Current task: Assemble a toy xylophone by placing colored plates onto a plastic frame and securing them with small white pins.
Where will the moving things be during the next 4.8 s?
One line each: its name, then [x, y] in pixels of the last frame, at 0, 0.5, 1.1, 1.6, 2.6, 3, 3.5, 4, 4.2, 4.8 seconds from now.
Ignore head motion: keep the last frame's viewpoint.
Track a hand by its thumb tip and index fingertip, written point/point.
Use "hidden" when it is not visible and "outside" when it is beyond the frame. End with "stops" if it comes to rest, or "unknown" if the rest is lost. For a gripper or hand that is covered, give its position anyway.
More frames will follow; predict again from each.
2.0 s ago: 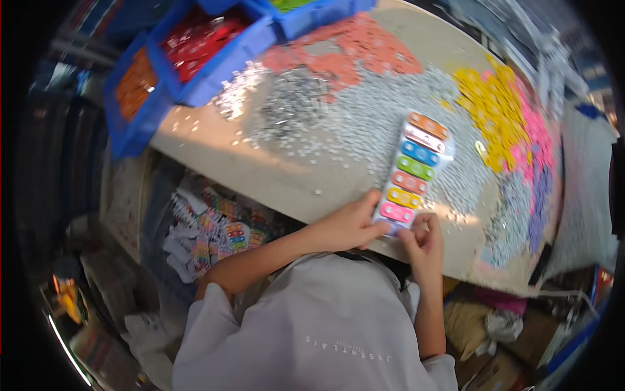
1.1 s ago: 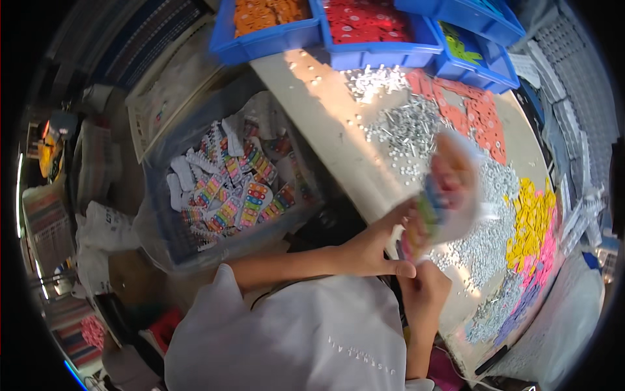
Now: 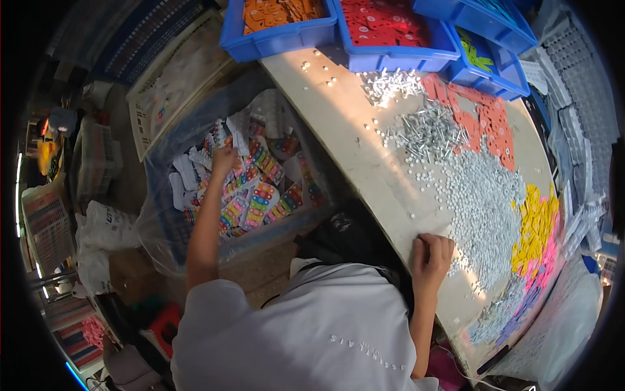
white plastic xylophone frame: hidden hidden hidden hidden [572, 218] [575, 186] [514, 245] [498, 247] [488, 243] [478, 250]
left hand: [234, 149]/[231, 151] [237, 182]/[239, 183] [251, 186]/[248, 180] [252, 143]/[250, 138] [408, 217]/[414, 211] [406, 216]/[411, 213] [443, 219]/[452, 196] [441, 247]/[459, 223] [435, 261]/[457, 233] [437, 257]/[446, 245]

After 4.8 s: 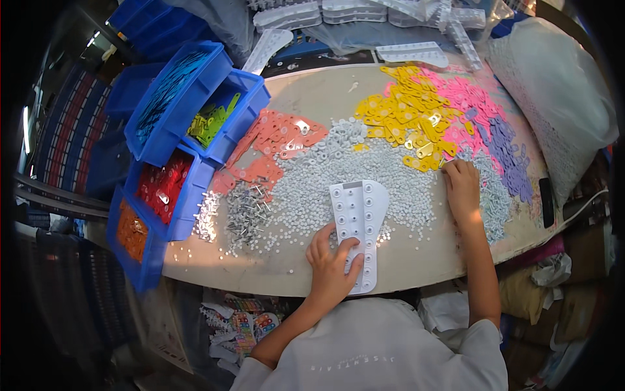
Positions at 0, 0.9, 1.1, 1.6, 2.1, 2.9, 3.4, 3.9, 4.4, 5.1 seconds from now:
left hand: [359, 258]/[353, 244] [262, 178]/[262, 174] [268, 175]/[269, 165] [346, 187]/[343, 179] [342, 192]/[342, 187] [263, 189]/[258, 187] [287, 190]/[282, 189] [350, 209]/[348, 205] [337, 218]/[334, 210] [264, 186]/[260, 182]
right hand: [447, 175]/[446, 169] [456, 177]/[455, 171] [452, 177]/[453, 170] [365, 201]/[362, 195] [363, 202]/[360, 195] [360, 207]/[357, 201] [387, 193]/[384, 185] [445, 173]/[449, 167] [433, 194]/[437, 188] [360, 236]/[359, 225]

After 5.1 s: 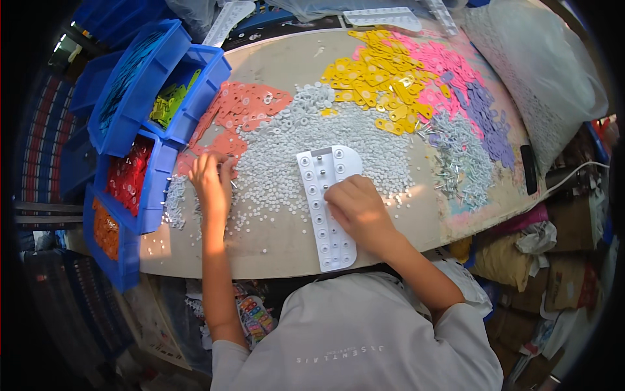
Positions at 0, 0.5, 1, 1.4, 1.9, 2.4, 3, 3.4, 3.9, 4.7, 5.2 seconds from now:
left hand: [228, 163]/[224, 159] [318, 207]/[317, 198] [333, 225]/[331, 215] [225, 175]/[219, 172] [229, 175]/[226, 173] [304, 223]/[300, 217] [329, 243]/[330, 237] [332, 249]/[332, 243] [296, 235]/[300, 223] [302, 124]/[301, 120] [306, 123]/[306, 118]
right hand: [334, 207]/[331, 194] [425, 144]/[426, 137] [426, 144]/[428, 141] [363, 210]/[360, 199] [343, 230]/[335, 215] [444, 161]/[446, 157] [421, 182]/[420, 177] [357, 248]/[355, 239] [341, 261]/[336, 253] [345, 109]/[342, 106] [334, 105]/[333, 102]

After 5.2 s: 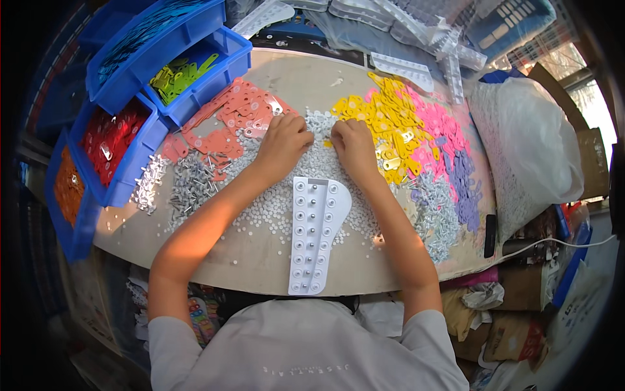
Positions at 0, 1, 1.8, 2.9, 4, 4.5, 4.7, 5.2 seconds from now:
left hand: [306, 147]/[308, 143] [302, 186]/[299, 184] [291, 147]/[290, 142] [304, 201]/[302, 196] [288, 146]/[288, 142] [295, 187]/[296, 181] [301, 222]/[302, 216] [301, 221]/[300, 211]
right hand: [336, 139]/[336, 135] [336, 192]/[339, 188] [352, 159]/[352, 157] [335, 204]/[335, 200] [348, 156]/[348, 153] [342, 150]/[344, 148] [343, 196]/[343, 190] [333, 218]/[334, 211]

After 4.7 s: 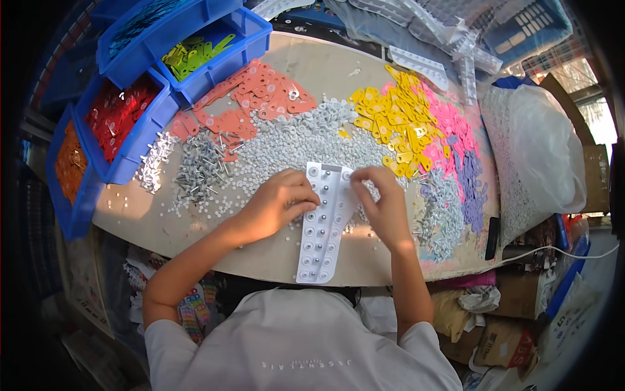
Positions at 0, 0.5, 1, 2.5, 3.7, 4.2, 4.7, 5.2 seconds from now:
left hand: [311, 209]/[313, 203] [311, 208]/[310, 197] [309, 193]/[307, 188] [291, 136]/[289, 132] [310, 220]/[308, 214] [283, 133]/[283, 127] [283, 143]/[284, 135] [300, 213]/[303, 207]
right hand: [355, 185]/[356, 179] [343, 207]/[344, 200] [343, 209]/[345, 203] [353, 127]/[359, 126] [339, 221]/[342, 216] [369, 202]/[367, 196] [367, 124]/[366, 116] [356, 123]/[359, 120]

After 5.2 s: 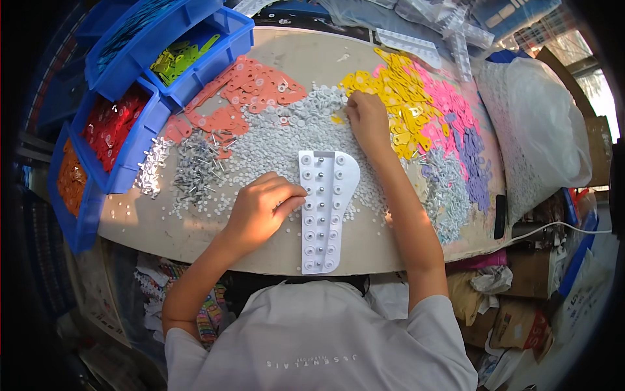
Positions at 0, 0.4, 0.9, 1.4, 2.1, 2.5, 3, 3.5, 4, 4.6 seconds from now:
left hand: [298, 203]/[300, 197] [307, 226]/[308, 222] [311, 227]/[307, 220] [285, 148]/[282, 144] [286, 133]/[284, 127] [280, 136]/[280, 130] [264, 135]/[264, 127] [302, 234]/[305, 226] [311, 238]/[309, 231] [280, 145]/[279, 141]
right hand: [349, 108]/[352, 105] [353, 208]/[352, 203] [336, 225]/[338, 218] [346, 202]/[350, 198] [343, 106]/[344, 99] [345, 109]/[346, 105] [347, 106]/[348, 104] [350, 207]/[350, 201] [337, 238]/[337, 231] [339, 239]/[336, 231]

